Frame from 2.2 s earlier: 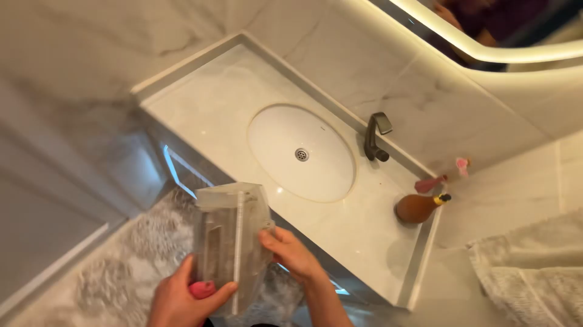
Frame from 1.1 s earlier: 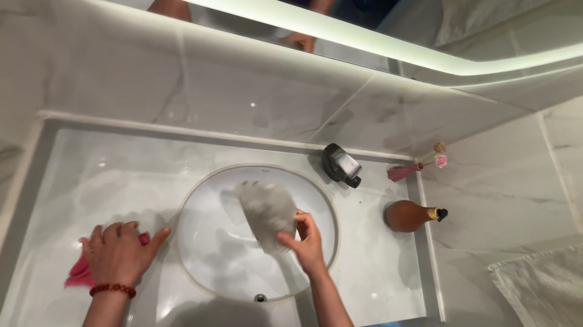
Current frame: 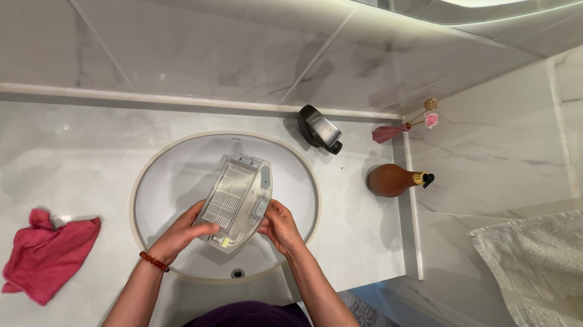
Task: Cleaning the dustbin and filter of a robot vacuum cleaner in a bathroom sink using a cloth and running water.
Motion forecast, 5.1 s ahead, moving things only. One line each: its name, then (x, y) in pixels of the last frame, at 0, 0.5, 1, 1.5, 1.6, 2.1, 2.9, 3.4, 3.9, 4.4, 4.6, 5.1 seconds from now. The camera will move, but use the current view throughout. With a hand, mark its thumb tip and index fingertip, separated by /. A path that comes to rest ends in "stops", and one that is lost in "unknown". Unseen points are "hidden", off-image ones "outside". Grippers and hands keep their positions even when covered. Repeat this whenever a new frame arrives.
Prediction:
clear plastic vacuum dustbin: (237, 202) (240, 208) (245, 209) (249, 212) (250, 211) (255, 212) (269, 208) (265, 211) (257, 202) (255, 208) stops
rectangular pleated filter: (227, 194) (228, 203) (234, 208) (240, 208) (241, 209) (245, 211) (262, 203) (263, 208) (251, 204) hidden hidden hidden
left hand: (216, 224)/(214, 204) (235, 210)/(218, 198) (228, 209)/(215, 207) (226, 226)/(217, 225) (231, 218)/(215, 203) (242, 209)/(228, 188) (252, 229)/(240, 206) (250, 235)/(237, 212) (229, 226)/(231, 201) (235, 228)/(222, 191) (230, 221)/(217, 201) (229, 227)/(217, 200)
right hand: (264, 205)/(253, 200) (262, 218)/(261, 203) (267, 218)/(266, 201) (272, 214)/(268, 201) (272, 217)/(268, 203) (273, 219)/(270, 206) (293, 202)/(277, 198) (280, 210)/(275, 196) (284, 205)/(277, 181) (264, 232)/(280, 196) (268, 230)/(281, 197) (265, 226)/(280, 199)

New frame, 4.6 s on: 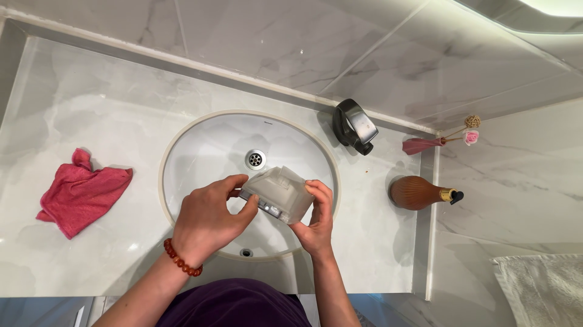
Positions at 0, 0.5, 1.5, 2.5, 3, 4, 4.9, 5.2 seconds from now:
clear plastic vacuum dustbin: (278, 193) (276, 192) (297, 190) (291, 191) (301, 193) (305, 195) (294, 198) (294, 200)
rectangular pleated filter: hidden hidden (240, 198) (244, 171) stops
left hand: (254, 197)/(244, 176) (252, 203)/(244, 176) (216, 204)/(214, 189) (277, 185)/(273, 166) (270, 194)/(268, 192) (286, 193)/(276, 187) (284, 181)/(283, 186) (276, 186)/(282, 181)
right hand: (285, 217)/(305, 188) (282, 213)/(304, 188) (300, 203)/(320, 193) (296, 202)/(309, 194) (309, 204)/(322, 199) (309, 205)/(324, 202) (305, 205)/(314, 198) (306, 206)/(314, 199)

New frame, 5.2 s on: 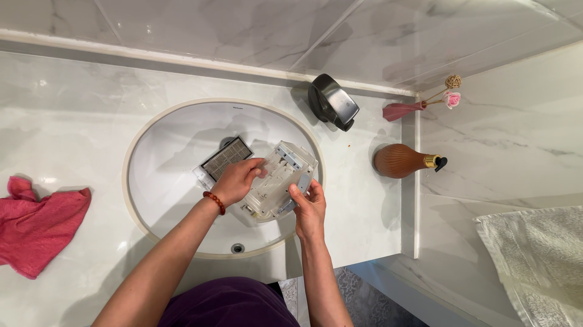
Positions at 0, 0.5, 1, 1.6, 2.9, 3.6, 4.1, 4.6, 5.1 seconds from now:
clear plastic vacuum dustbin: (280, 181) (279, 178) (282, 173) (281, 167) (285, 177) (286, 180) (290, 169) (279, 182) (272, 182)
left hand: (259, 169)/(264, 163) (257, 169)/(259, 162) (268, 171)/(259, 164) (259, 159)/(254, 156) (244, 164)/(244, 164) (253, 162)/(245, 161) (256, 164)/(254, 173) (269, 177)/(252, 180) (251, 177)/(246, 184)
right hand: (293, 186)/(301, 176) (294, 184)/(302, 176) (293, 181)/(303, 172) (279, 177)/(300, 169) (282, 199)/(310, 189) (281, 201)/(304, 190) (292, 187)/(312, 174) (305, 166)/(301, 173) (342, 118)/(343, 118)

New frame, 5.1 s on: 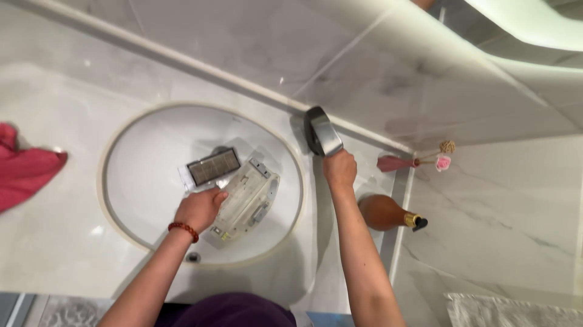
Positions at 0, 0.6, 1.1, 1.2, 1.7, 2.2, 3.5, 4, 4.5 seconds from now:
clear plastic vacuum dustbin: (246, 200) (242, 192) (248, 179) (250, 176) (245, 185) (251, 192) (259, 184) (261, 186) (282, 177)
left hand: (225, 190)/(220, 195) (225, 182)/(217, 193) (230, 169)/(224, 180) (230, 167)/(222, 180) (227, 172)/(219, 185) (246, 175)/(257, 165) (242, 181)/(253, 174) (260, 165)/(261, 170) (258, 178)/(255, 175)
right hand: (333, 151)/(335, 152) (334, 144)/(331, 159) (329, 143)/(329, 157) (328, 149)/(331, 155) (309, 162)/(328, 163) (265, 181)/(278, 172) (273, 177)/(290, 167) (278, 180)/(293, 173) (301, 176)/(313, 173)

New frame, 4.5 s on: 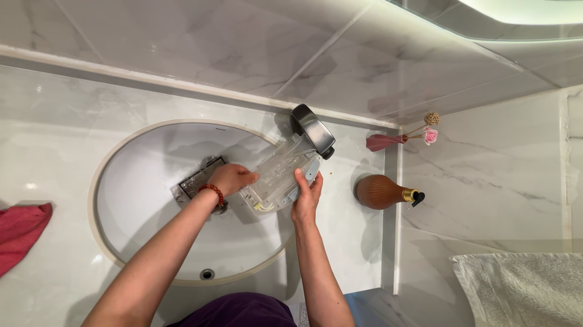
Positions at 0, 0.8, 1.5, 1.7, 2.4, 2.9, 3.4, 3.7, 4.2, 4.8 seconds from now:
clear plastic vacuum dustbin: (280, 174) (258, 189) (261, 187) (260, 187) (260, 179) (244, 173) (258, 184) (276, 184) (265, 177) (247, 207)
left hand: (257, 179)/(253, 177) (259, 195)/(248, 175) (255, 190)/(240, 171) (250, 208)/(238, 173) (235, 167)/(231, 171) (214, 165)/(214, 161) (250, 172)/(252, 166) (266, 167)/(269, 163) (231, 168)/(226, 165) (244, 156)/(238, 164)
right hand: (299, 170)/(309, 165) (278, 173)/(279, 167) (274, 179)/(272, 172) (273, 179)/(275, 170) (258, 189)/(279, 167) (248, 185)/(260, 158) (274, 184)/(278, 162) (291, 173)/(290, 163) (291, 183)/(279, 183) (256, 192)/(248, 182)

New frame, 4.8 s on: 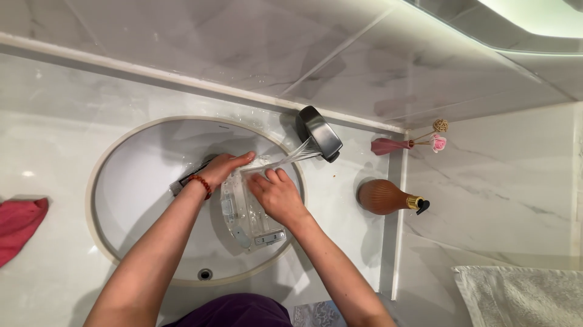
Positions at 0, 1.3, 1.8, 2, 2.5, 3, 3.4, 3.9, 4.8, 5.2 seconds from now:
clear plastic vacuum dustbin: (251, 207) (250, 191) (292, 189) (249, 199) (235, 190) (244, 190) (247, 188) (231, 178) (206, 171) (204, 172)
pink cleaning cloth: (18, 227) (18, 227) (126, 167) (110, 158) (225, 173) (245, 173) (252, 172) (230, 156) (238, 168) (187, 177)
left hand: (250, 154)/(243, 162) (251, 171)/(235, 166) (282, 201)/(271, 183) (233, 176)/(223, 164) (221, 161)/(217, 160) (243, 156)/(237, 157) (240, 160)/(229, 159) (225, 150)/(217, 152) (202, 147)/(183, 134) (198, 147)/(191, 144)
right hand: (261, 193)/(253, 182) (276, 214)/(271, 210) (181, 178)/(152, 152) (167, 156)/(169, 141) (235, 191)/(227, 176) (255, 184)/(246, 176) (257, 185)/(247, 177) (236, 169)/(231, 160) (268, 168)/(263, 156) (221, 184)/(214, 165)

